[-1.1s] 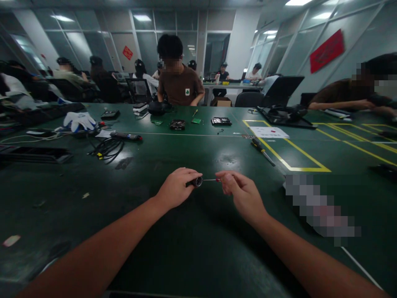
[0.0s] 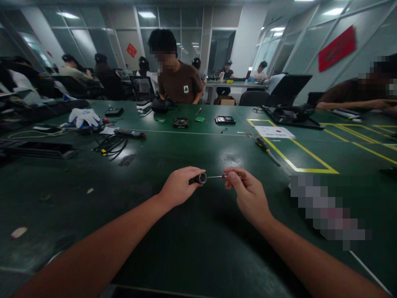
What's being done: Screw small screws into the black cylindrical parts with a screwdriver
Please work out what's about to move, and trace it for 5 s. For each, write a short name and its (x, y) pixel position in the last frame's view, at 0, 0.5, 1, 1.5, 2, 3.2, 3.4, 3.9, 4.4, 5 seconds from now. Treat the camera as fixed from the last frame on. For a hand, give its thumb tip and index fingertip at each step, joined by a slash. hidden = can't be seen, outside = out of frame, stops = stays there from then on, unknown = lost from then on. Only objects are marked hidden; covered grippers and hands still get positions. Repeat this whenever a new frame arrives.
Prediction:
right hand: (229, 171)/(223, 172) (236, 166)/(230, 170) (226, 177)/(221, 176) (225, 179)/(220, 177) (224, 181)/(219, 179) (224, 182)/(219, 180) (225, 181)/(221, 178) (224, 183)/(218, 181) stops

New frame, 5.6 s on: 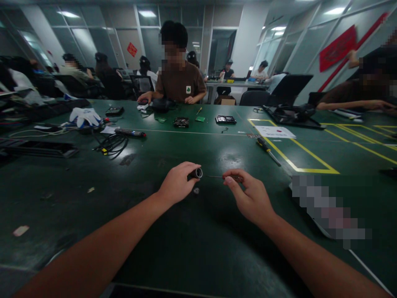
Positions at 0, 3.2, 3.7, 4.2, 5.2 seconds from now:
black cylindrical connector with silver rim: hidden hidden hidden (90, 142) (203, 180)

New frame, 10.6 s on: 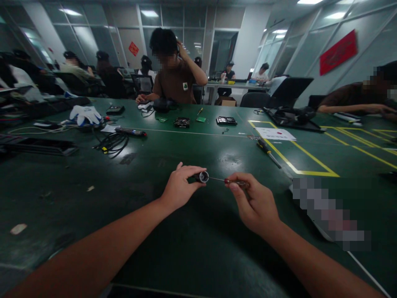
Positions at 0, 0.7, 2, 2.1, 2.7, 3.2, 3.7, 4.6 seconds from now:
left hand: (204, 183)/(207, 170) (204, 182)/(207, 170) (203, 183)/(207, 173) (203, 183)/(207, 172) (201, 183)/(206, 171) (200, 182)/(205, 171) (199, 182)/(205, 172) (198, 178)/(203, 166)
right hand: (232, 183)/(228, 180) (232, 183)/(227, 180) (227, 183)/(224, 179) (226, 184)/(222, 180) (228, 184)/(224, 180) (231, 183)/(227, 179) (230, 180)/(226, 179) (233, 175)/(230, 173)

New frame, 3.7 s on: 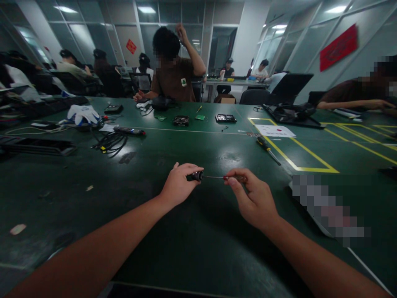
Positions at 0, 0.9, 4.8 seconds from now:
left hand: (199, 180)/(205, 170) (197, 175)/(202, 164) (106, 140)/(104, 136)
right hand: (230, 177)/(226, 176) (233, 172)/(229, 170) (232, 166)/(233, 177)

